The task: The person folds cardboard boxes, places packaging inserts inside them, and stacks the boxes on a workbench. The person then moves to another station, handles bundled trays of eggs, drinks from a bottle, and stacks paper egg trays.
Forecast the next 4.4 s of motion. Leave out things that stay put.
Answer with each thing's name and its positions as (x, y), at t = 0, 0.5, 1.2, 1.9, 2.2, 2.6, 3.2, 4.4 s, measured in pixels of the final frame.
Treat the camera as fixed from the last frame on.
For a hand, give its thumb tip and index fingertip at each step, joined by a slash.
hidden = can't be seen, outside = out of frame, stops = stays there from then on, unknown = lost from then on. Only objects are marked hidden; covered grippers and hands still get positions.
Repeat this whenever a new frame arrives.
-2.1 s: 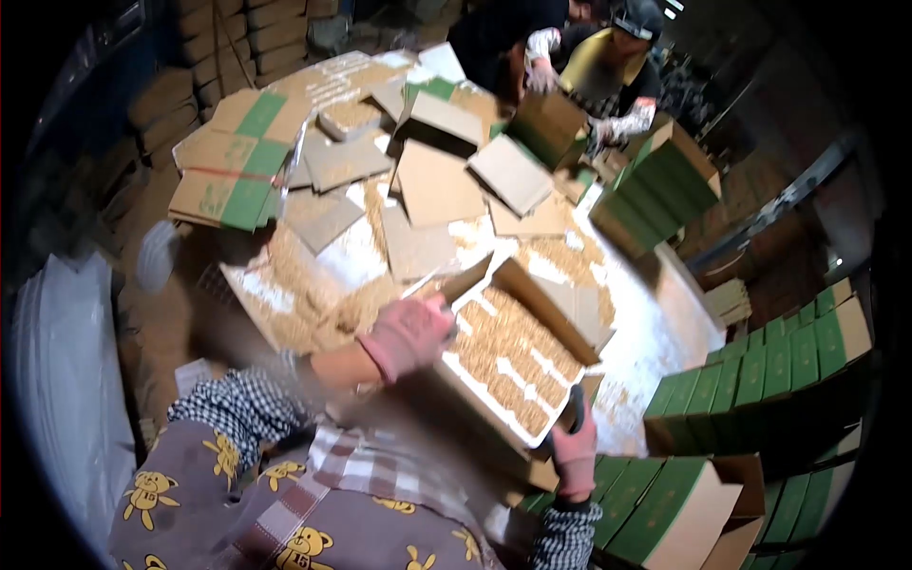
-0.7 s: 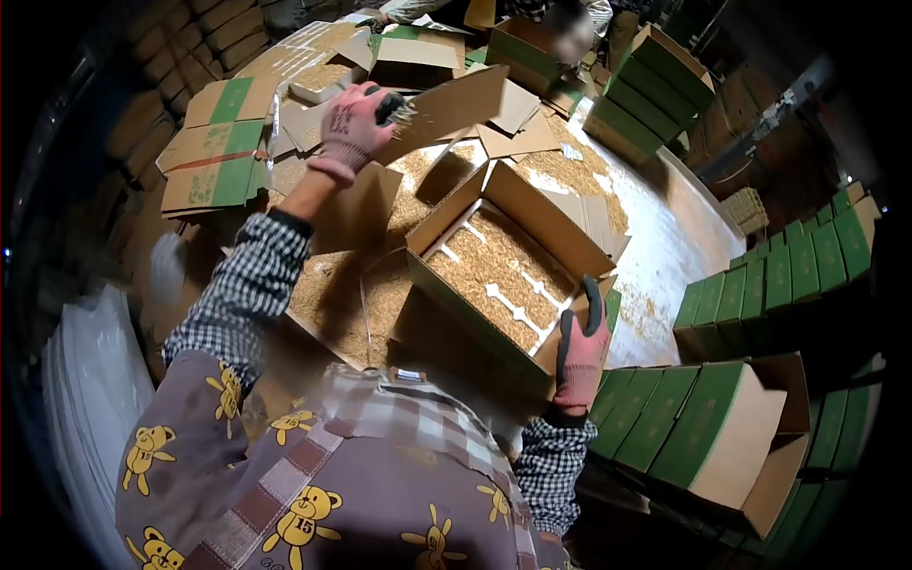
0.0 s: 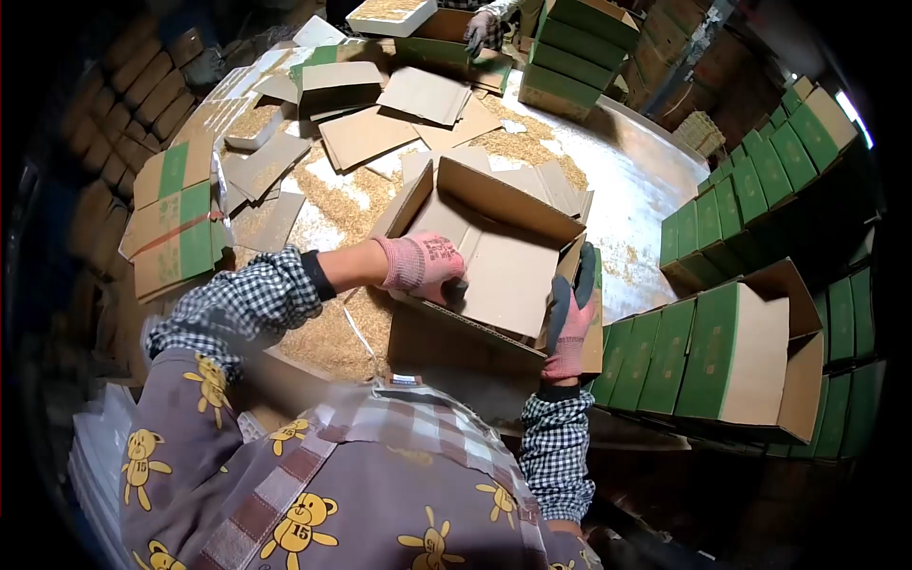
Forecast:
green and brown cardboard box: (484, 264) (475, 269) (808, 335) (791, 331) stops
green and brown cardboard box: (587, 306) (587, 306) (587, 306) (584, 350) (496, 325) (492, 277) (504, 272) (462, 247)
plain cardboard insert sheets: (492, 271) (470, 278) (843, 342) hidden hidden hidden hidden hidden
left hand: (436, 301)/(449, 286) (430, 243)/(411, 212) (798, 335)/(784, 283) (470, 402)/(506, 369) (463, 309)/(480, 280) (394, 330)/(444, 298) (446, 213)/(451, 184) (273, 132)/(270, 129)
right hand: (558, 278)/(584, 251) (517, 293)/(549, 286) (790, 462)/(792, 433) (605, 390)/(682, 385) (634, 297)/(663, 256) (564, 259)/(602, 218) (513, 365)/(576, 316) (498, 275)/(526, 266)

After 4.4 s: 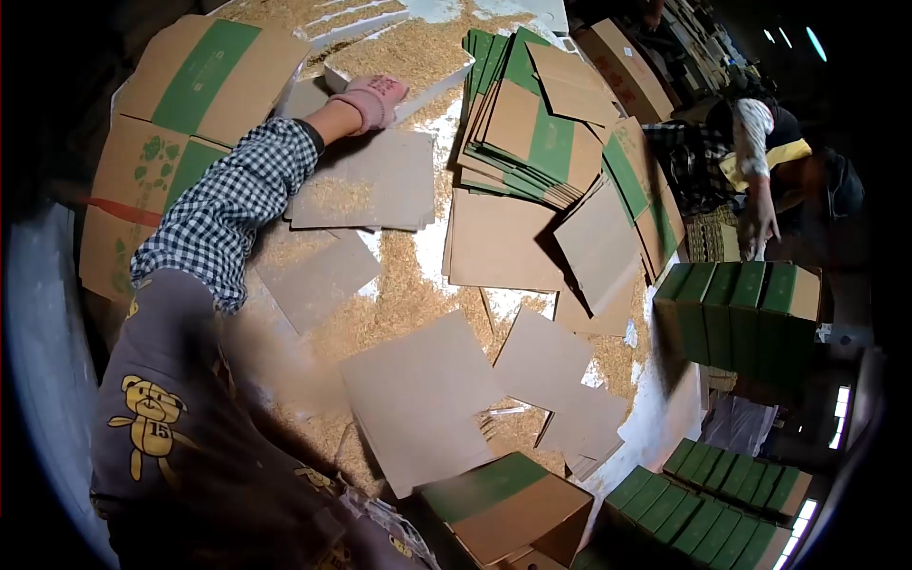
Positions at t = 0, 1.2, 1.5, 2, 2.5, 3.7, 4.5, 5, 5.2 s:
green and brown cardboard box: (506, 520) (517, 539) (437, 541) (477, 569) (511, 519) (522, 533) (547, 544) hidden hidden
white foam tray filled with husks: (399, 64) (356, 368) outside (534, 546) (512, 529) hidden hidden hidden hidden
plain cardboard insert sheets: (420, 378) (420, 378) (420, 378) (420, 378) (423, 391) (516, 496) (519, 489) hidden hidden
left hand: (398, 124)/(398, 109) (282, 324)/(307, 297) outside outside/(537, 548) (427, 503)/(418, 458) (510, 567)/(544, 551) (508, 525)/(531, 498) unknown
right hand: outside/(533, 569) outside (524, 564)/(552, 551) outside outside/(552, 559) outside/(576, 562) outside outside outside

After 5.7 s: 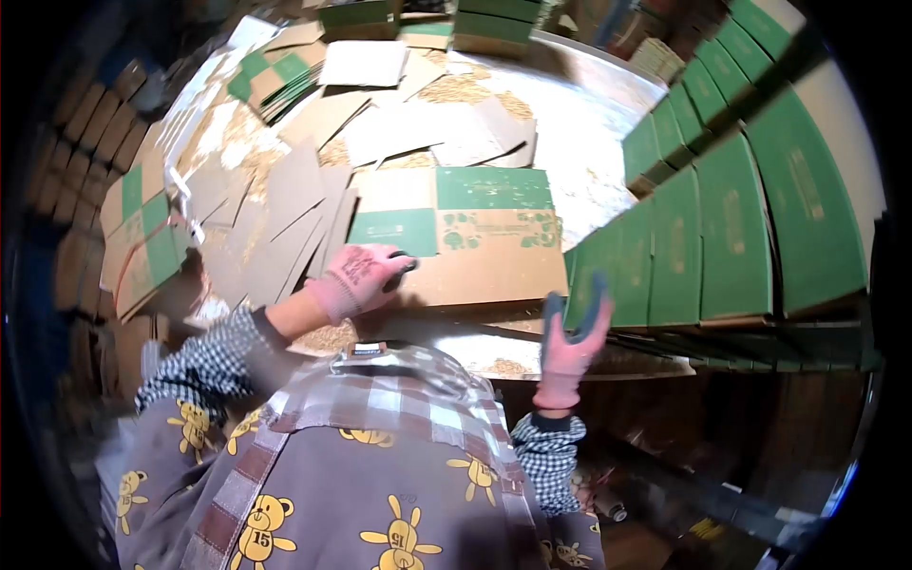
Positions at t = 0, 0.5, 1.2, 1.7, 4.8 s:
green and brown cardboard box: (456, 235) (404, 259) (311, 244) (397, 219) (216, 206)
left hand: (396, 313)/(412, 266) (324, 298)/(355, 262) (282, 219)/(309, 199) (323, 299)/(354, 227) unknown
right hand: (548, 301)/(581, 275) (555, 223)/(628, 198) (517, 175)/(563, 118) (469, 189)/(499, 138) unknown

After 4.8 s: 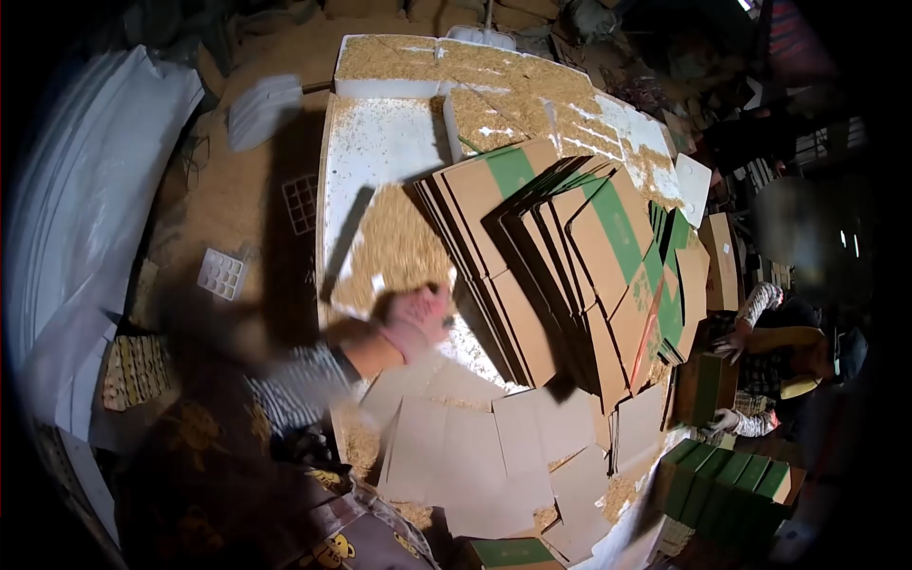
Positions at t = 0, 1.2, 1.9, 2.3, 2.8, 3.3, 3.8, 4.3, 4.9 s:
bundle of flattened cartons with red strap: (570, 271) (563, 257) (566, 269) (578, 264) (511, 237) (129, 417) (167, 443) (167, 443) hidden

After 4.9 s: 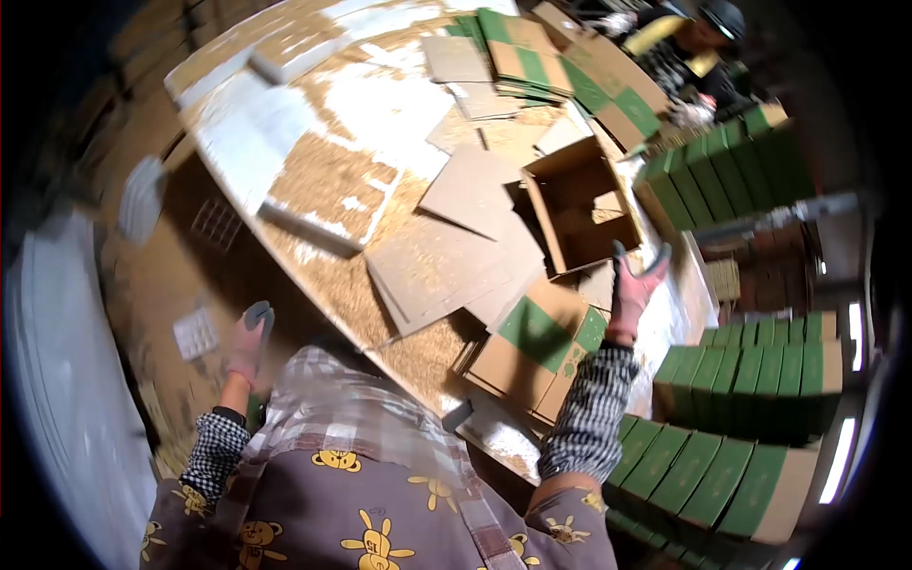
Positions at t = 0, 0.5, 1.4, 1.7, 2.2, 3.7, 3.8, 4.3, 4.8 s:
green and brown cardboard box: (581, 207) (625, 289) (564, 365) (568, 367) (575, 369) (549, 392) (545, 392) (589, 357) (605, 333)
white foam tray filled with husks: (331, 190) (331, 190) (331, 190) (331, 190) (331, 190) (611, 351) (610, 353) (597, 339) (599, 332)
plain cardboard insert sheets: (428, 271) (428, 271) (428, 271) (428, 271) (428, 271) (428, 271) (428, 271) (428, 271) (447, 253)
left hand: (261, 320)/(262, 312) (637, 209)/(622, 177) (529, 317)/(539, 280) (350, 184)/(344, 160) (358, 157)/(354, 129) (600, 312)/(614, 304) (595, 310)/(616, 302) (596, 302)/(597, 282) (460, 234)/(452, 189)
right hand: (612, 249)/(658, 248) (704, 324)/(701, 312) (610, 420)/(629, 395) (614, 414)/(629, 385) (611, 409)/(624, 384) (604, 422)/(632, 398) (593, 425)/(624, 396) (598, 425)/(632, 387) (609, 367)/(644, 334)

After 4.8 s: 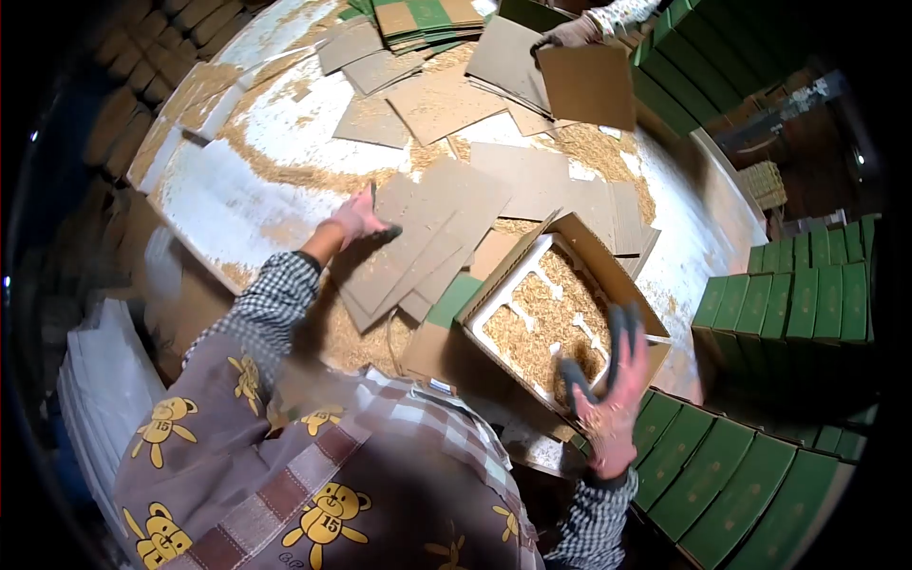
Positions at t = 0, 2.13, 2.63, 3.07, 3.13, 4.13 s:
green and brown cardboard box: (734, 499) (734, 499) (734, 499) (734, 470) (736, 476) (796, 445)
green and brown cardboard box: (791, 520) (791, 520) (791, 520) (770, 496) (769, 508) (821, 451)
stack of green boxes: (670, 456) (670, 456) (670, 456) (688, 484) (689, 476) (732, 387)

